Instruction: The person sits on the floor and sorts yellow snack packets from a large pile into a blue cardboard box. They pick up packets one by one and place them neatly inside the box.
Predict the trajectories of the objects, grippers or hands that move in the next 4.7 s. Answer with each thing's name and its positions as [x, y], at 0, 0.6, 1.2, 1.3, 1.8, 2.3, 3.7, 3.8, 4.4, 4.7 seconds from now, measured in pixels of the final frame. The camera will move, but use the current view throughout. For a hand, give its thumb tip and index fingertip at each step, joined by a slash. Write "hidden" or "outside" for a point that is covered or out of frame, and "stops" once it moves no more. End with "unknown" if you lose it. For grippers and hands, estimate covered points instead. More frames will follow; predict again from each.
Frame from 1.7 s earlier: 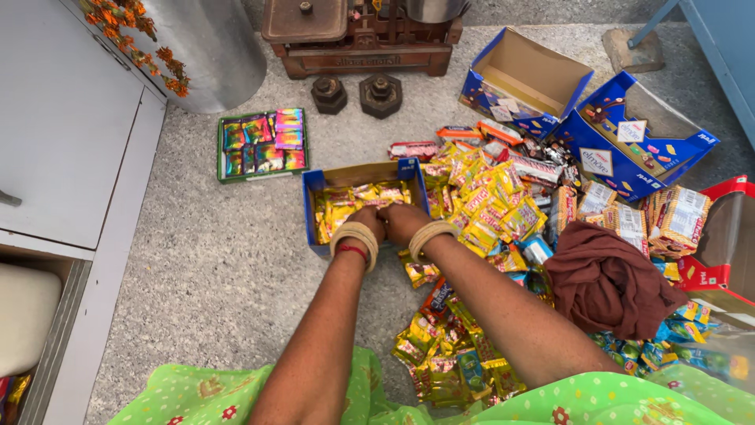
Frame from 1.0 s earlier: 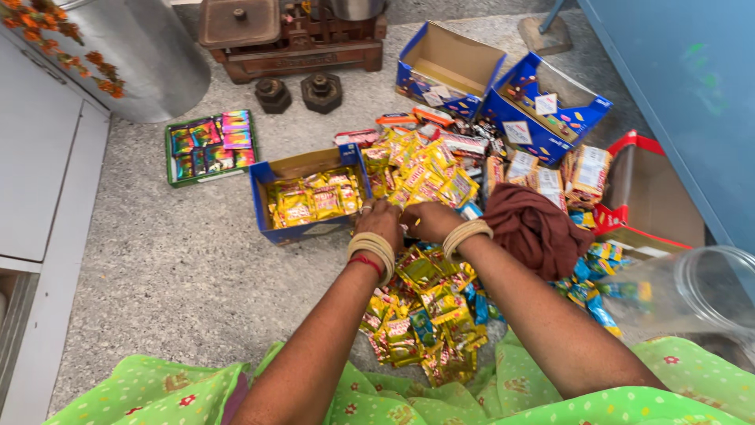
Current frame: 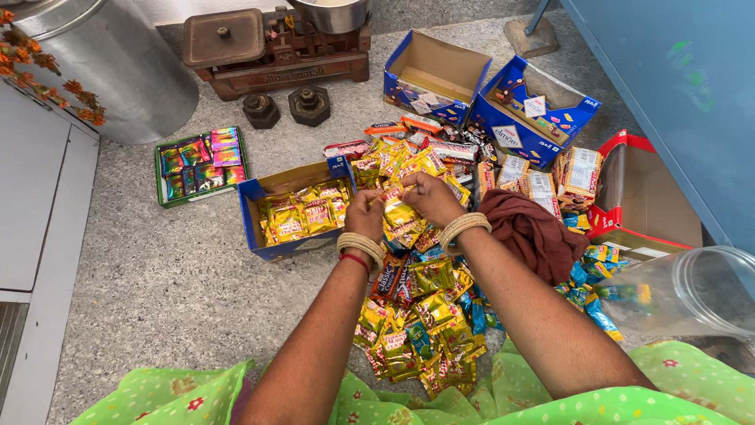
small stack of yellow snack packets: [398, 209] [362, 184] [385, 192] [381, 190] [319, 185] [332, 208] hidden hidden hidden hidden
small stack of yellow snack packets: hidden hidden hidden hidden hidden hidden [426, 256] [426, 257] [400, 202] [358, 172]
left hand: [383, 197]/[382, 196] [369, 188]/[369, 183] [390, 205]/[387, 205] [381, 202]/[379, 203] [311, 199]/[299, 183] [321, 213]/[328, 203] [427, 283]/[412, 255] [425, 277]/[413, 260] [384, 199]/[378, 190] [347, 175]/[328, 160]
right hand: [403, 197]/[401, 189] [375, 204]/[369, 185] [392, 181]/[393, 181] [390, 177]/[389, 180] [328, 194]/[327, 169] [341, 202]/[344, 199] [438, 262]/[435, 247] [438, 263]/[436, 249] [410, 198]/[416, 198] [366, 181]/[368, 149]

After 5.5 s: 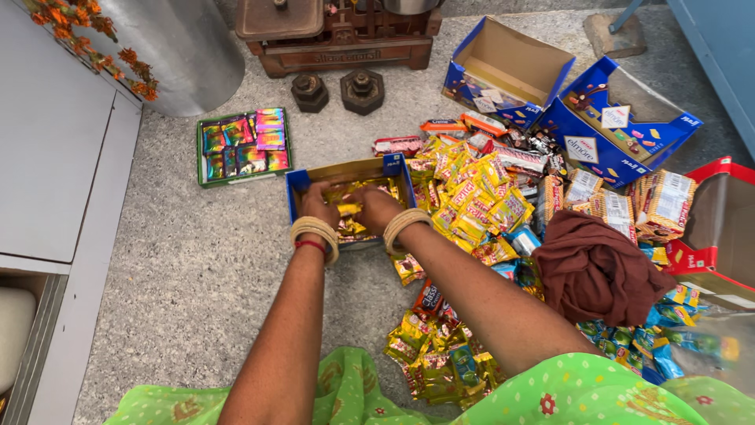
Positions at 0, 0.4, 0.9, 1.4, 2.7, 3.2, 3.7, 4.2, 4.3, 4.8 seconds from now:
heap of yellow snack packets: [446, 360] [446, 360] [446, 360] [448, 350] [424, 336] [449, 295] [478, 252] [499, 172] [497, 158] [489, 171]
left hand: [331, 205]/[325, 188] [352, 200]/[359, 183] [436, 236]/[438, 199] outside/[523, 416] [481, 240]/[499, 233] [474, 234]/[497, 231] [476, 232]/[497, 227] [485, 175]/[502, 160] [476, 162]/[491, 144] [477, 202]/[492, 181]
right hand: [354, 217]/[347, 197] [361, 213]/[354, 195] [446, 228]/[439, 213] [497, 333]/[484, 302] [464, 298]/[471, 296] [430, 346]/[411, 321] [470, 294]/[453, 285] [504, 235]/[488, 225] [510, 217]/[497, 204] [495, 218]/[498, 182]

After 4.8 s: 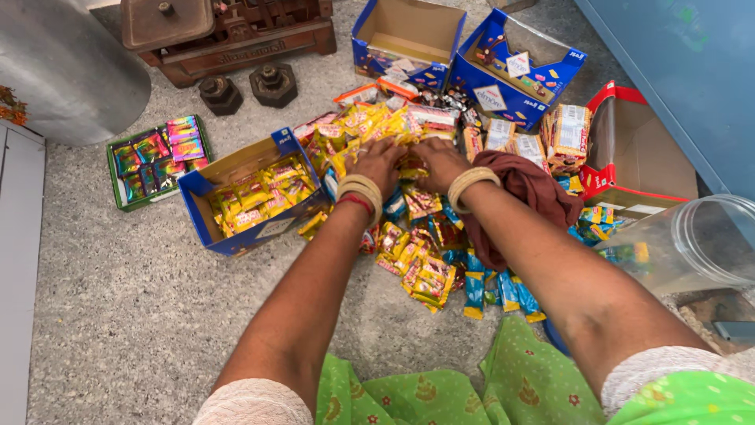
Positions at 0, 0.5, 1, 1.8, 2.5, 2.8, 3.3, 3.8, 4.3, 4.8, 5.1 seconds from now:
heap of yellow snack packets: [395, 139] [376, 142] [376, 142] [376, 142] [376, 142] [376, 142] [376, 142] [376, 142] hidden hidden hidden
handful of yellow snack packets: [419, 267] [428, 273] [422, 257] [420, 238] [406, 161] [401, 190] [401, 190] hidden hidden hidden hidden
handful of yellow snack packets: hidden hidden hidden hidden hidden [423, 255] [414, 247] [415, 213] [395, 147] hidden hidden
small stack of yellow snack packets: hidden hidden hidden hidden hidden hidden hidden hidden hidden [402, 126] [378, 108]
left hand: [393, 172]/[403, 149] [435, 287]/[420, 220] [428, 285]/[418, 238] [424, 249]/[418, 230] [396, 166]/[379, 123] [415, 239]/[410, 232] [411, 298]/[420, 240] [408, 251]/[404, 231] [383, 154]/[378, 151] [385, 141]/[382, 136] [363, 117]/[357, 113]
right hand: [416, 184]/[411, 150] [433, 245]/[421, 226] [447, 280]/[417, 229] [428, 256]/[426, 236] [422, 160]/[423, 132] [424, 222]/[425, 216] [446, 254]/[429, 241] [429, 192]/[424, 184] [421, 149]/[413, 141] [407, 143]/[408, 119] [390, 112]/[396, 110]

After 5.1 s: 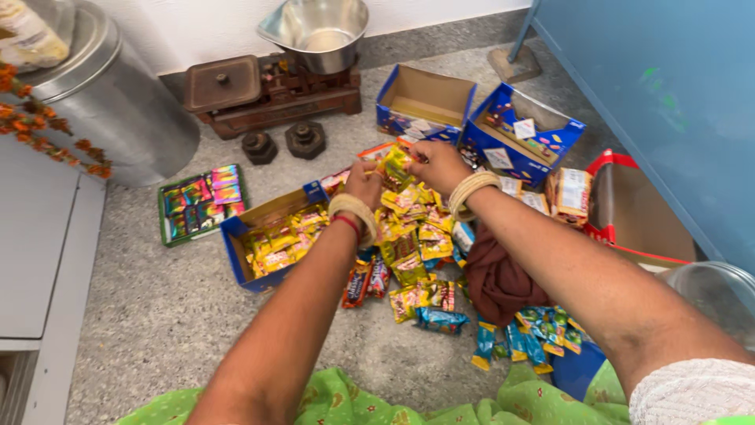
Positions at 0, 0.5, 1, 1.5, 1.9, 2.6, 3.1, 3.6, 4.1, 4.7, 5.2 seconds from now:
blue cardboard box with yellow packets: [280, 237] [280, 237] [288, 230] [303, 230] stops
small stack of yellow snack packets: [395, 165] [320, 189] [306, 225] [315, 224] [312, 223] [319, 224] [326, 222] [326, 222] [326, 222] hidden hidden
small stack of yellow snack packets: hidden hidden hidden hidden hidden hidden hidden [395, 188] [397, 195] [331, 194] [292, 242]
left hand: [381, 168]/[376, 165] [320, 185]/[320, 180] [303, 222]/[297, 217] [318, 226]/[311, 218] [316, 223]/[310, 212] [321, 235]/[327, 216] [331, 204]/[333, 189] [390, 203]/[388, 189] [395, 205]/[391, 193] [325, 196]/[317, 179] [279, 238]/[283, 216]
right hand: [406, 166]/[412, 165] [341, 210]/[325, 191] [337, 246]/[342, 240] [351, 252]/[356, 246] [336, 227]/[339, 219] [342, 218]/[331, 212] [339, 201]/[331, 193] [403, 206]/[397, 187] [402, 205]/[407, 192] [342, 200]/[338, 177] [300, 247]/[294, 238]

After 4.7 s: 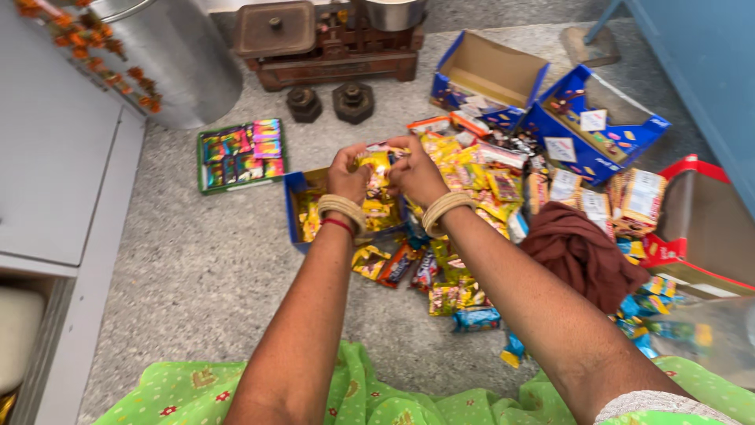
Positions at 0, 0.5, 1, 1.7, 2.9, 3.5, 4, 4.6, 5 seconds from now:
small stack of yellow snack packets: [377, 168] [329, 211] [337, 211] hidden hidden hidden hidden hidden hidden
small stack of yellow snack packets: hidden hidden hidden [476, 167] [416, 159] [356, 169] [339, 208] [348, 205] hidden
left hand: [369, 169]/[363, 150] [316, 205]/[322, 184] [333, 211]/[337, 197] [473, 179]/[479, 165] [407, 156]/[403, 141] [344, 173]/[339, 158] [324, 194]/[320, 175] [344, 206]/[349, 196] [397, 175]/[399, 160]
right hand: [390, 176]/[389, 151] [337, 218]/[331, 208] [337, 216]/[328, 203] [484, 175]/[479, 166] [434, 171]/[431, 147] [375, 180]/[375, 168] [352, 218]/[347, 199] [357, 218]/[348, 208] [406, 180]/[397, 170]

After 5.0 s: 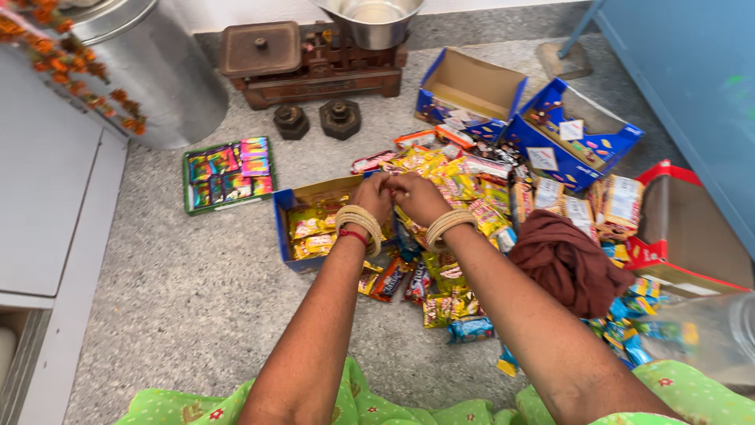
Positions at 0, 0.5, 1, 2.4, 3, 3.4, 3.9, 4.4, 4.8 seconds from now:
small stack of yellow snack packets: hidden [459, 187] [457, 182] [326, 217] [335, 231] hidden hidden hidden hidden
left hand: [387, 190]/[388, 175] [447, 195]/[445, 180] [456, 195]/[436, 173] [320, 213]/[313, 202] [325, 236]/[326, 230] [363, 200]/[364, 194] [435, 196]/[432, 184] [441, 202]/[443, 189] [428, 200]/[432, 178]
right hand: [396, 195]/[386, 185] [476, 202]/[471, 183] [466, 210]/[462, 193] [346, 225]/[336, 207] [341, 244]/[329, 236] [371, 203]/[359, 192] [459, 199]/[460, 191] [454, 204]/[451, 196] [453, 199]/[454, 179]

